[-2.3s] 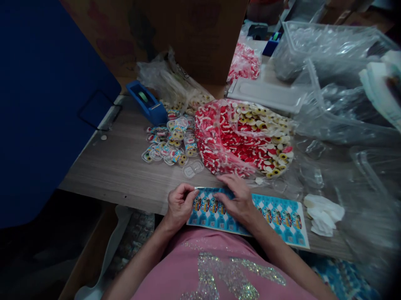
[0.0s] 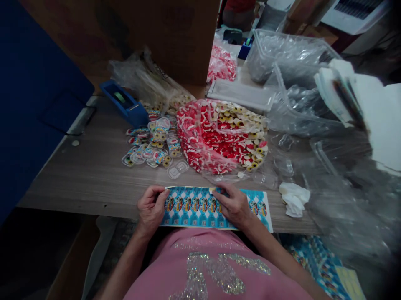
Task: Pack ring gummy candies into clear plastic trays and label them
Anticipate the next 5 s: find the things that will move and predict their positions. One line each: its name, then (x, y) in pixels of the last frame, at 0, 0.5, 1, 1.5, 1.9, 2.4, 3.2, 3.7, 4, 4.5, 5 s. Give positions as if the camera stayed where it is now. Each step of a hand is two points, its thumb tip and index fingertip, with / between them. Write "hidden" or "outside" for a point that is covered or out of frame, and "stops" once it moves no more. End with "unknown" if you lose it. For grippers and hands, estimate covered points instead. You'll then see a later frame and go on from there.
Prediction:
right hand: (221, 196)/(211, 193) (224, 196)/(220, 192) (230, 198)/(229, 189) (230, 196)/(227, 190) (230, 195)/(229, 198) (230, 194)/(225, 193) (229, 195)/(228, 199) (236, 195)/(232, 192) (239, 198)/(237, 189) (244, 197)/(239, 198) (252, 197)/(248, 191)

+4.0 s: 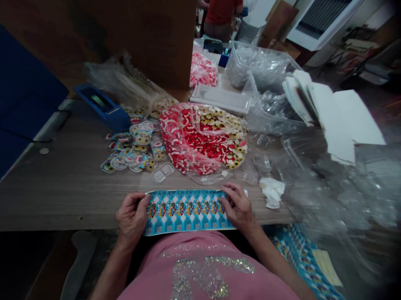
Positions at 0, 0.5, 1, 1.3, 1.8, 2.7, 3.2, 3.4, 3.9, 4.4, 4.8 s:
right hand: (224, 196)/(221, 188) (228, 195)/(224, 196) (235, 194)/(232, 189) (235, 195)/(232, 194) (236, 194)/(233, 197) (237, 193)/(238, 198) (241, 203)/(232, 201) (240, 203)/(234, 196) (243, 193)/(237, 188) (246, 197)/(238, 195) (256, 197)/(255, 194)

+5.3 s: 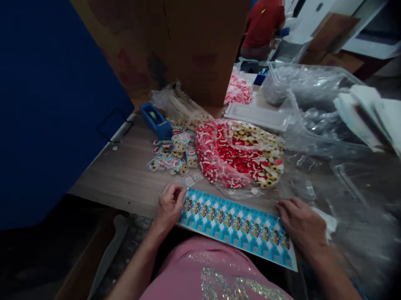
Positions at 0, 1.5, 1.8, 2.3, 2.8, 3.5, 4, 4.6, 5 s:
red and white teeth gummy: hidden hidden hidden (239, 184) (232, 186) (228, 187) (222, 183) (226, 178) (230, 182)
yellow eyeball gummy: hidden hidden hidden hidden hidden hidden (258, 167) (222, 189) (225, 194)
left hand: (185, 190)/(184, 192) (224, 183)/(222, 176) (225, 190)/(219, 175) (229, 188)/(221, 182) (230, 189)/(230, 180) (223, 183)/(228, 177) (221, 182)/(224, 172) (225, 175)/(224, 166) (229, 180)/(230, 173)
right hand: (281, 205)/(279, 206) (240, 180)/(236, 180) (260, 162)/(259, 163) (244, 187)/(243, 182) (238, 191)/(229, 189) (262, 163)/(261, 163) (257, 169)/(255, 173) (255, 179)/(247, 178) (269, 152)/(268, 153)

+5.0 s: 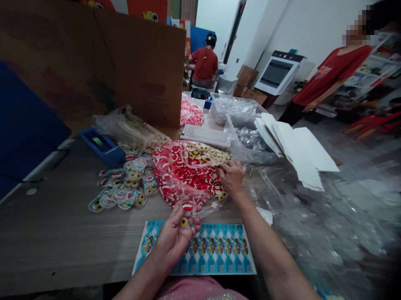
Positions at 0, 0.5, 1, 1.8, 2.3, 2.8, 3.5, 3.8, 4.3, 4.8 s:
clear plastic tray: (187, 216) (181, 214) (178, 219) (170, 220) (164, 224) (169, 224) (179, 228) stops
red and white teeth gummy: (187, 208) (182, 205) (179, 211) (171, 210) (165, 215) (170, 215) (180, 217) stops
yellow eyeball gummy: (184, 223) (179, 219) (176, 226) (166, 227) (160, 231) (165, 230) (175, 233) stops
yellow eyeball gummy: hidden (184, 220) (180, 223) (173, 227) (167, 232) (172, 232) (182, 237) stops
left hand: (186, 207)/(188, 197) (180, 204)/(180, 192) (179, 210)/(177, 197) (166, 211)/(171, 201) (160, 214)/(165, 205) (165, 214)/(172, 205) (177, 216)/(182, 205) (176, 219)/(179, 208) (180, 220)/(181, 209) (179, 219)/(180, 209)
right hand: (219, 168)/(219, 169) (190, 223)/(183, 214) (182, 229)/(180, 228) (260, 224)/(259, 221) (263, 221)/(267, 214) (241, 213)/(240, 214) (237, 211)/(234, 212) (242, 200)/(242, 203) (237, 201)/(239, 197) (245, 197)/(242, 201)

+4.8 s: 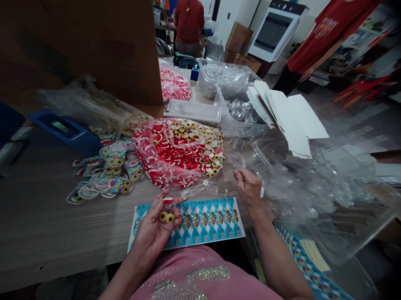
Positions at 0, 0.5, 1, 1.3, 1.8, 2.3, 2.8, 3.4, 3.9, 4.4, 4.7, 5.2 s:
clear plastic tray: (167, 211) (169, 212) (168, 202) (162, 201) (163, 203) (164, 204) (165, 203) (168, 205) (174, 209) (177, 206) stops
red and white teeth gummy: (169, 201) (171, 202) (169, 196) (162, 194) (162, 195) (164, 197) (164, 197) (167, 199) (172, 198) (177, 198) (185, 199) (185, 201)
yellow eyeball gummy: (164, 217) (165, 218) hidden hidden hidden hidden hidden hidden (172, 213) (172, 210) (173, 209) (171, 204)
yellow eyeball gummy: (170, 218) (171, 220) hidden hidden hidden hidden hidden hidden (177, 214) hidden hidden hidden
clear plastic tray lid: (233, 175) (207, 187) (182, 194) (176, 200) (179, 208) (181, 211) (182, 210) (182, 210) (177, 207) (178, 205) stops
left hand: (167, 200)/(168, 190) (170, 203)/(169, 190) (184, 202)/(173, 187) (178, 201)/(167, 187) (177, 204)/(171, 186) (179, 207)/(172, 187) (180, 207)/(174, 189) (181, 208)/(174, 193) (163, 191)/(179, 190) (182, 216)/(179, 187) (184, 214)/(186, 191) (180, 208)/(181, 203)
right hand: (235, 171)/(232, 175) (224, 177)/(209, 169) (189, 189)/(183, 180) (178, 211)/(174, 186) (182, 234)/(178, 192) (185, 238)/(179, 194) (187, 237)/(180, 193) (186, 235)/(182, 191) (177, 226)/(170, 190) (185, 211)/(182, 190) (188, 201)/(186, 183) (188, 201)/(187, 195)

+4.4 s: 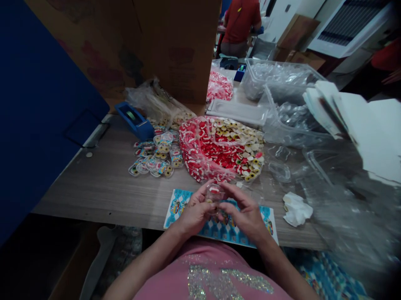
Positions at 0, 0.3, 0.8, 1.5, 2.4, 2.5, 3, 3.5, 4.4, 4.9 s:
clear plastic tray: (214, 197) (217, 196) (216, 194) (178, 196) (155, 190) (155, 194) (151, 204) (151, 198) (190, 193) (199, 192)
red and white teeth gummy: (214, 189) (223, 192) (223, 194) (185, 193) (159, 185) (161, 189) (157, 203) (155, 195) hidden hidden
yellow eyeball gummy: (210, 199) (211, 197) (209, 193) (170, 198) (147, 190) (148, 192) (144, 201) (144, 197) hidden hidden
clear plastic tray lid: (214, 196) (218, 195) (216, 193) (178, 195) (155, 189) (156, 193) (152, 203) (151, 197) (190, 192) (199, 192)
blue sticker label: hidden hidden hidden hidden (171, 214) (173, 217) (173, 219) (174, 217) (196, 199) (203, 199)
left hand: (219, 206)/(216, 180) (223, 205)/(224, 185) (219, 198)/(219, 195) (179, 198)/(179, 199) (155, 192)/(156, 193) (155, 196)/(156, 195) (148, 208)/(152, 205) (149, 200)/(151, 202) (189, 201)/(193, 194) (199, 200)/(202, 198)
right hand: (221, 203)/(220, 183) (227, 194)/(226, 177) (226, 194)/(224, 189) (196, 205)/(194, 191) (180, 202)/(178, 204) (184, 206)/(179, 209) (182, 214)/(175, 208) (177, 213)/(172, 213) (201, 195)/(198, 197) (209, 195)/(207, 199)

